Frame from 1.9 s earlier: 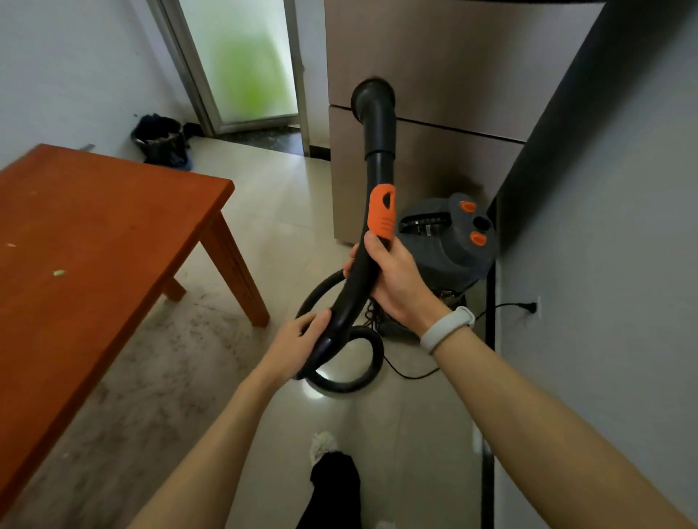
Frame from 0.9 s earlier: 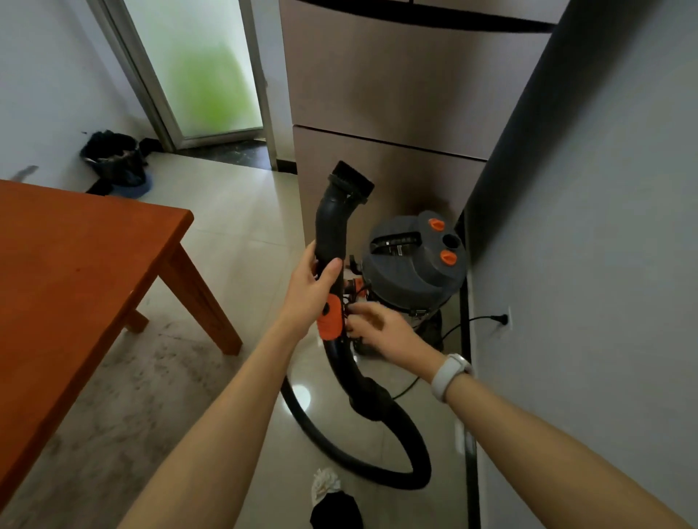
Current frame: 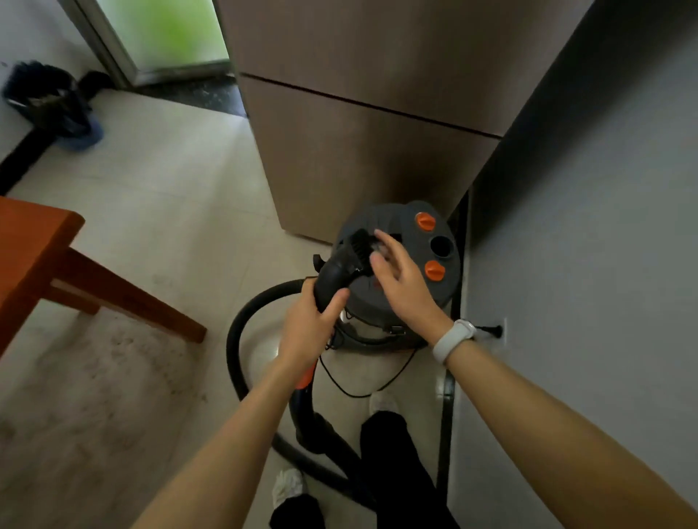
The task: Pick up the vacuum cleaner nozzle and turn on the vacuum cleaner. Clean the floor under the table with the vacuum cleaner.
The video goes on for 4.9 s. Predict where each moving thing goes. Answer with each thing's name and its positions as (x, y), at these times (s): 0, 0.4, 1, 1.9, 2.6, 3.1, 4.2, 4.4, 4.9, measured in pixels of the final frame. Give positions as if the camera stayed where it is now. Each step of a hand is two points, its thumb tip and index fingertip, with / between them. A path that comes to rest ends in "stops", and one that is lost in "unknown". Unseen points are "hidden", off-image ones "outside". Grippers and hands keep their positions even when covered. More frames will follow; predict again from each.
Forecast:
black vacuum hose with brush nozzle and orange collar: (306, 377) (370, 335) (372, 320) (316, 360) outside outside outside outside outside
left hand: (344, 288)/(334, 286) (383, 267)/(374, 268) (382, 257)/(371, 259) (287, 300)/(284, 303) outside outside outside outside outside
right hand: (368, 257)/(371, 233) (431, 276)/(433, 268) (425, 229)/(426, 216) (320, 360)/(323, 340) outside outside outside outside outside

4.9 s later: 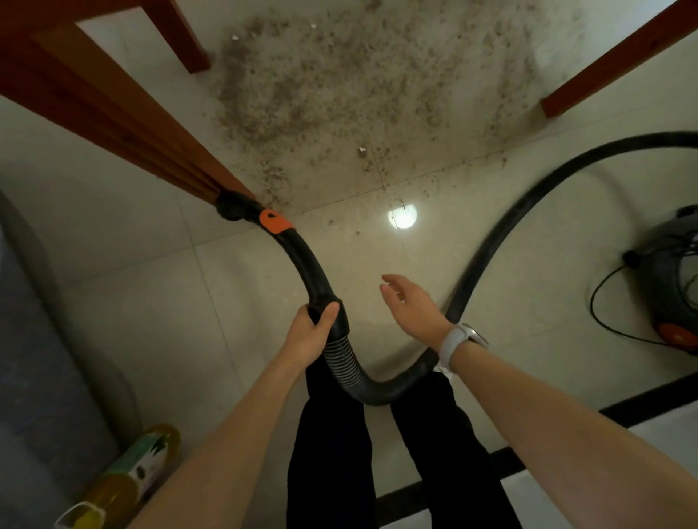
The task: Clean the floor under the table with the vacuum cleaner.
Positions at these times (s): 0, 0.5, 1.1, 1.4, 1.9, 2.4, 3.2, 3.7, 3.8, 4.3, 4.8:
black vacuum hose with brush nozzle and orange collar: (292, 242) (338, 218) (298, 249) (274, 277) (295, 252) (294, 234) (292, 299) (322, 306) (324, 296) (317, 280) (338, 307)
left hand: (334, 299)/(325, 304) (342, 295)/(339, 288) (312, 292)/(302, 295) (294, 319)/(287, 325) (312, 294)/(306, 300) (314, 272)/(305, 276) (316, 324)/(312, 335) (352, 323)/(350, 331) (353, 315)/(351, 323) (337, 298)/(333, 311) (361, 327)/(358, 332)
right hand: (380, 283)/(380, 274) (328, 211)/(329, 223) (287, 254)/(293, 259) (265, 291)/(271, 292) (286, 262)/(291, 265) (286, 239)/(290, 244) (275, 291)/(280, 293) (307, 301)/(314, 306) (310, 290)/(316, 295) (300, 273)/(303, 276) (324, 299)/(327, 302)

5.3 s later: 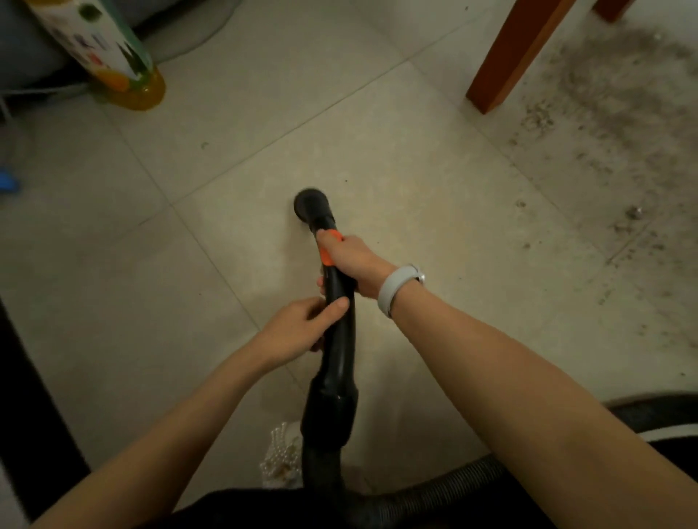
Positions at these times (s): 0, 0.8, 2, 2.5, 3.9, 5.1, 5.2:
black vacuum hose with brush nozzle and orange collar: (330, 256) (358, 236) (433, 290) (492, 333) (524, 180) (525, 124) (520, 127)
left hand: (345, 296)/(340, 319) (290, 310)/(274, 282) (362, 288)/(359, 291) (443, 344)/(429, 362) (523, 205)/(494, 220) (501, 151)/(476, 174) (494, 156)/(469, 179)
right hand: (316, 234)/(320, 255) (343, 211)/(348, 228) (431, 267)/(426, 286) (498, 309)/(486, 324) (526, 159)/(505, 175) (524, 106)/(505, 122) (517, 111)/(498, 126)

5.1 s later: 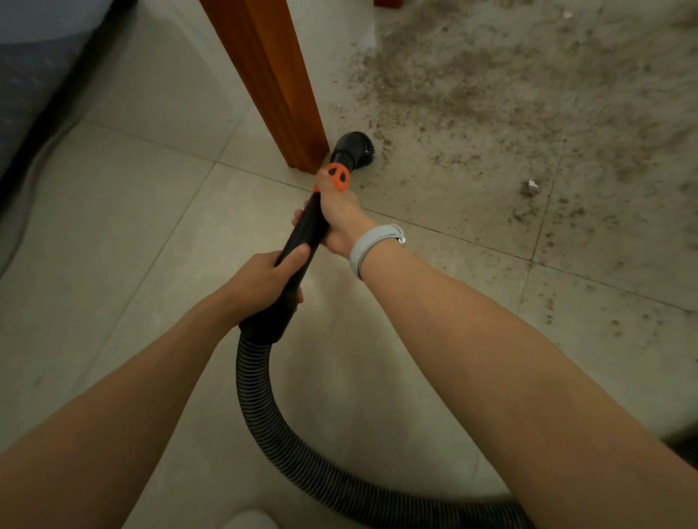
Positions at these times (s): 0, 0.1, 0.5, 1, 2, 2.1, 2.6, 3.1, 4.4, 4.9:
black vacuum hose with brush nozzle and orange collar: (325, 194) (321, 202) (323, 239) (346, 217) (363, 245) (367, 257) (366, 305) (357, 350) (406, 356) (473, 366)
left hand: (309, 245)/(306, 276) (304, 257)/(300, 289) (302, 299)/(300, 335) (327, 267)/(322, 298) (340, 306)/(329, 340) (343, 322)/(333, 354) (352, 382)/(345, 404) (354, 403)/(346, 429) (402, 393)/(389, 422) (473, 407)/(452, 431)
right hand: (313, 176)/(312, 196) (308, 186)/(305, 207) (307, 221)/(307, 240) (330, 201)/(328, 219) (346, 235)/(341, 248) (347, 250)/(347, 259) (357, 278)/(358, 294) (351, 300)/(352, 317) (419, 302)/(404, 320) (488, 311)/(469, 329)

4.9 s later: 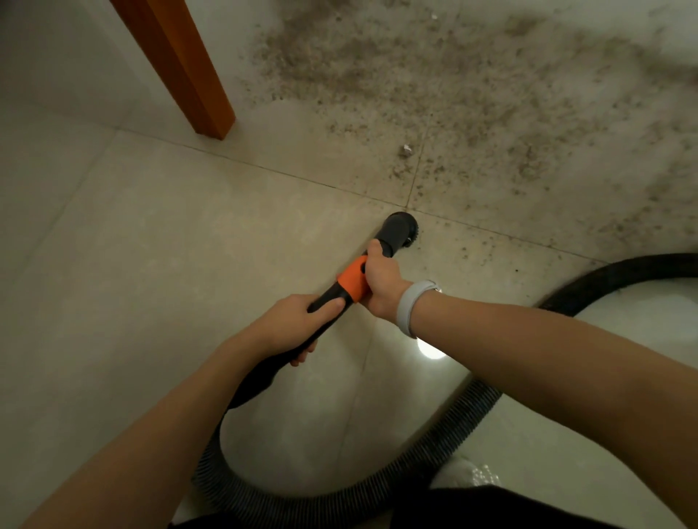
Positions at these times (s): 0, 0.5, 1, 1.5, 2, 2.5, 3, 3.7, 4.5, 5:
black vacuum hose with brush nozzle and orange collar: (352, 280) (310, 246) (297, 207) (332, 228) (367, 221) (381, 183) (325, 185) (357, 213) (297, 195) (298, 152)
left hand: (343, 300)/(330, 323) (303, 278)/(296, 300) (288, 241)/(278, 265) (317, 262)/(305, 280) (349, 251)/(332, 269) (371, 212)/(353, 233) (317, 220)/(306, 245) (344, 248)/(325, 268) (287, 243)/(282, 271) (287, 187)/(288, 225)
right hand: (368, 243)/(357, 261) (309, 210)/(307, 230) (294, 170)/(295, 190) (322, 198)/(333, 212) (357, 198)/(364, 213) (376, 161)/(373, 178) (315, 158)/(317, 179) (353, 193)/(354, 205) (284, 170)/(287, 189) (288, 135)/(285, 152)

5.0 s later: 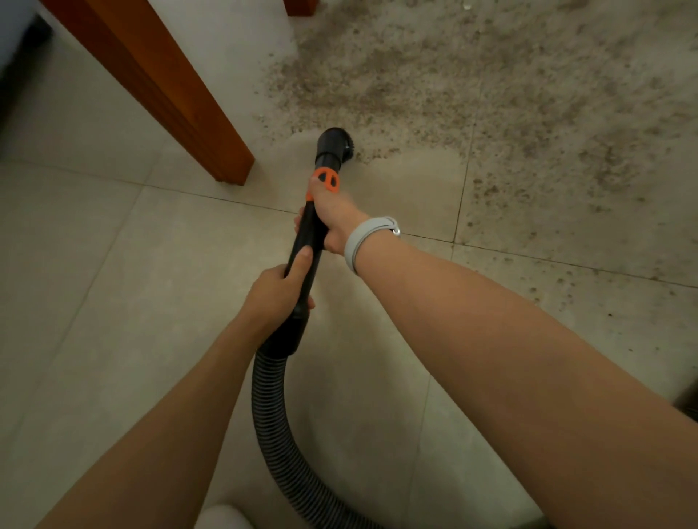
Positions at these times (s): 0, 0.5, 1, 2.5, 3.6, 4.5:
black vacuum hose with brush nozzle and orange collar: (318, 201) (333, 214) (356, 206) (444, 173) (423, 215) (509, 280)
left hand: (309, 246)/(315, 285) (319, 260)/(324, 305) (342, 251)/(341, 296) (427, 210)/(412, 265) (397, 258)/(383, 305) (493, 370)/(473, 398)
right hand: (307, 181)/(305, 201) (317, 192)/(314, 213) (345, 185)/(339, 204) (430, 155)/(415, 175) (418, 191)/(412, 209) (488, 256)/(489, 271)

